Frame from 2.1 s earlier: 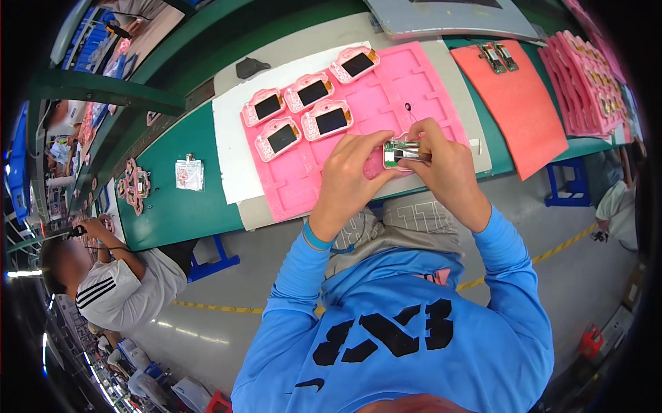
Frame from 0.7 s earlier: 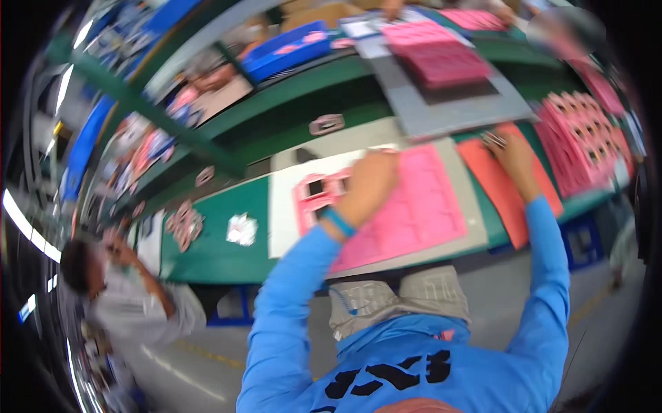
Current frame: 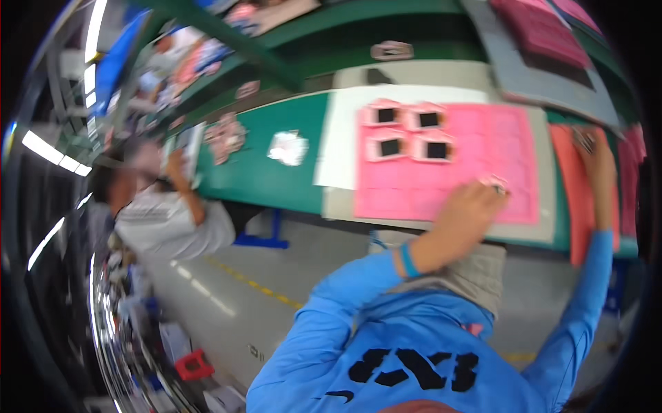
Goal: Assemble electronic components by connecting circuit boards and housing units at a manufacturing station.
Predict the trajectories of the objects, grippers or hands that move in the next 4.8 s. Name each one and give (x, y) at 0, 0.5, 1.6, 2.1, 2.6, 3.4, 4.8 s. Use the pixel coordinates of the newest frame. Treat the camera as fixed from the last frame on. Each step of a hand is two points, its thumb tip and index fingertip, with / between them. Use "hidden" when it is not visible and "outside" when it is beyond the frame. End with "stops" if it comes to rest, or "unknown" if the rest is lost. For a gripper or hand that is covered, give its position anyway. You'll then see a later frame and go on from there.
pink housing with screen: (493, 187) (478, 194) (478, 194) (485, 194) (486, 195) (484, 196) (477, 204)
green circuit board with wire: (582, 141) (584, 185) (486, 254) (490, 167) (484, 166) (474, 188) (473, 209)
metal tweezers: hidden hidden (509, 252) (511, 238) (501, 231) (499, 229) (489, 233)
left hand: (491, 210)/(499, 198) (500, 275)/(513, 251) (479, 276)/(472, 273) (491, 191)/(486, 176) (485, 191)/(485, 174) (478, 205)/(476, 195) (472, 218)/(473, 216)
right hand: (575, 139)/(581, 130) (581, 185)/(582, 187) (499, 257)/(492, 261) (510, 224)/(496, 239) (501, 215)/(485, 234) (499, 217)/(484, 237) (488, 241)/(483, 243)

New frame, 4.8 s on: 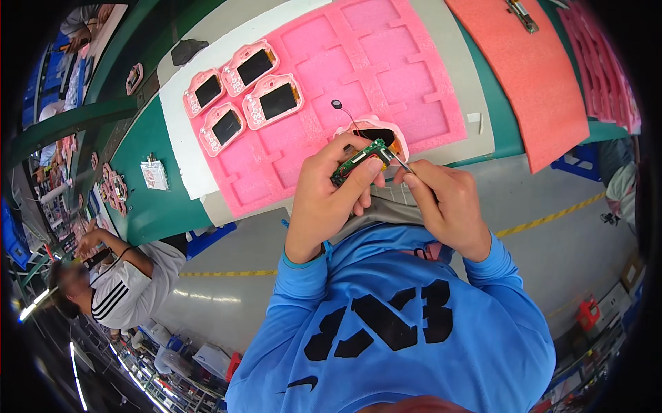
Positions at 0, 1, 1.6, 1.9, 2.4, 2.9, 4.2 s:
pink housing with screen: (374, 140) (380, 149) (391, 167) (371, 163) (356, 169) outside (160, 36)
green circuit board with wire: (361, 162) (374, 174) (392, 203) (359, 191) (341, 191) outside (160, 36)
green circuit board with wire: (521, 15) (521, 15) (521, 15) (521, 15) (521, 15) (521, 15) (462, 168)
metal tweezers: (407, 169) (408, 172) (395, 142) (389, 138) (419, 127) (442, 141) hidden
left hand: (372, 163)/(374, 158) (381, 158)/(381, 146) (358, 137)/(369, 113) (360, 155)/(351, 106) (365, 152)/(342, 104) outside (404, 200)/(404, 181)
right hand: (408, 181)/(403, 184) (412, 188)/(402, 187) (395, 159)/(387, 124) (393, 150)/(384, 121) (408, 143)/(411, 117) (441, 151)/(433, 131) (483, 168)/(478, 164)

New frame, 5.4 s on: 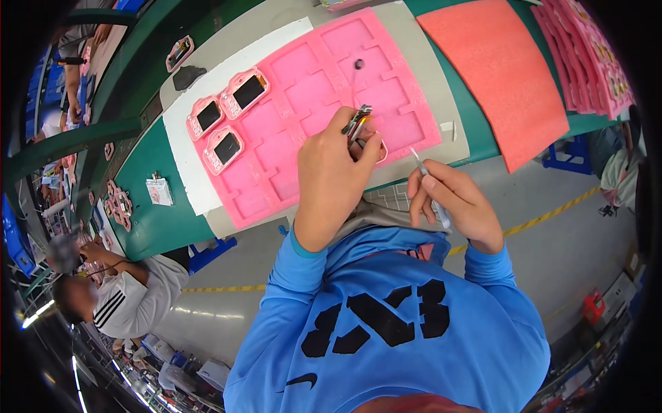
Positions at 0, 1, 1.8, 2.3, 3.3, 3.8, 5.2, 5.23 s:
pink housing with screen: (370, 150) (365, 146) (351, 160) (349, 165) (350, 157) (335, 168) (164, 40) (164, 40)
green circuit board with wire: (357, 125) (338, 131) (340, 183) (337, 186) (345, 163) (331, 169) (164, 40) (164, 40)
metal tweezers: (430, 188) (395, 180) (381, 181) (380, 185) (372, 153) (375, 152) hidden hidden
left hand: (375, 140)/(363, 131) (362, 142)/(357, 127) (357, 186)/(359, 183) (360, 186)/(362, 182) (343, 168)/(325, 120) (358, 171)/(339, 125) (348, 162)/(340, 131) (349, 162)/(342, 130)
right hand: (425, 174)/(410, 188) (389, 165)/(377, 193) (388, 193)/(380, 203) (387, 201)/(381, 204) (381, 158)/(365, 132) (378, 159)/(364, 134) (535, 105)/(541, 126) (535, 117)/(539, 137)

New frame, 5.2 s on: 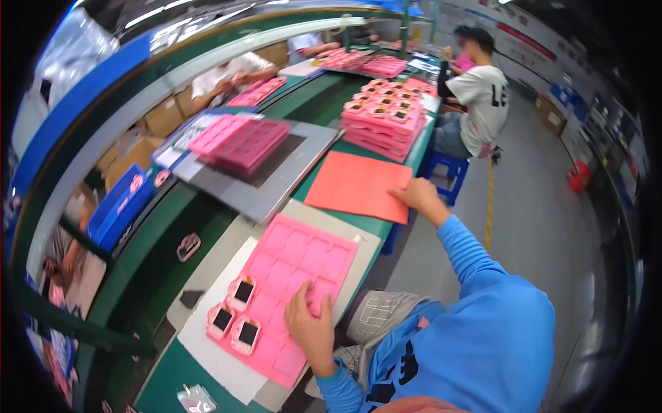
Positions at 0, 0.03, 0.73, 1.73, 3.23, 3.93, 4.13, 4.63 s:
metal tweezers: hidden hidden (441, 83) hidden hidden (280, 224) stops
orange foam sheet: (359, 186) (360, 186) (401, 61) (382, 94) stops
left hand: (327, 298)/(310, 284) (328, 298)/(311, 283) (321, 298)/(308, 286) (320, 385)/(287, 366) (305, 375)/(311, 330) (327, 302)/(371, 295) (362, 297)/(397, 283) (346, 291)/(380, 284)
right hand: (386, 184)/(400, 187) (394, 188)/(407, 193) (424, 82)/(425, 87) (276, 207)/(278, 212) (287, 222)/(289, 225) (276, 233)/(284, 228) (274, 236)/(282, 230) (278, 233)/(285, 229)

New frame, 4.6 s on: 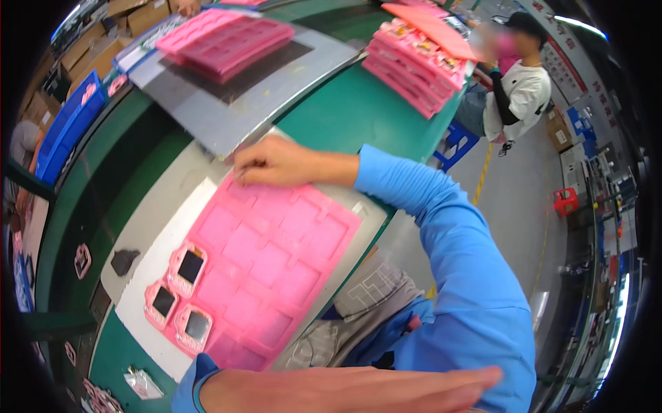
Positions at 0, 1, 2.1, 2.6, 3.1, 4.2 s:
metal tweezers: (244, 166) (242, 162) (245, 144) (238, 148) (238, 150) (255, 159)
left hand: (366, 370)/(421, 363) (256, 280)/(323, 255) (321, 269)/(323, 260) (315, 316)/(315, 301) (308, 328)/(309, 298) (349, 338)/(344, 334)
right hand: (244, 180)/(254, 175) (236, 171)/(242, 176) (228, 160)/(233, 177) (223, 167)/(236, 185) (226, 168)/(238, 186) (246, 173)/(257, 185)

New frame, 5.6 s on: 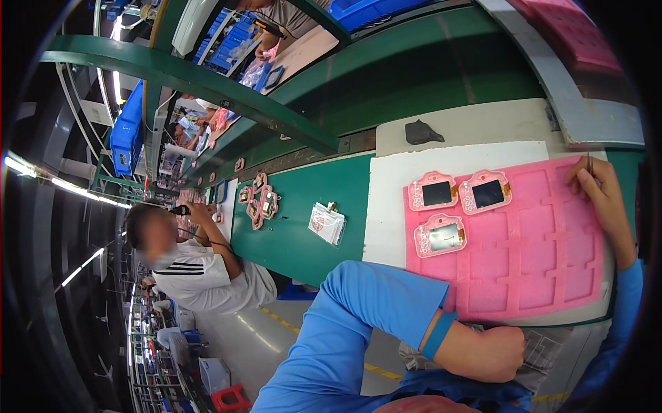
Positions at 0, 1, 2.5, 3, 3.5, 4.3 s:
left hand: (500, 364)/(499, 362) (496, 364)/(495, 361) (535, 388)/(538, 391) outside outside (433, 411)/(447, 393)

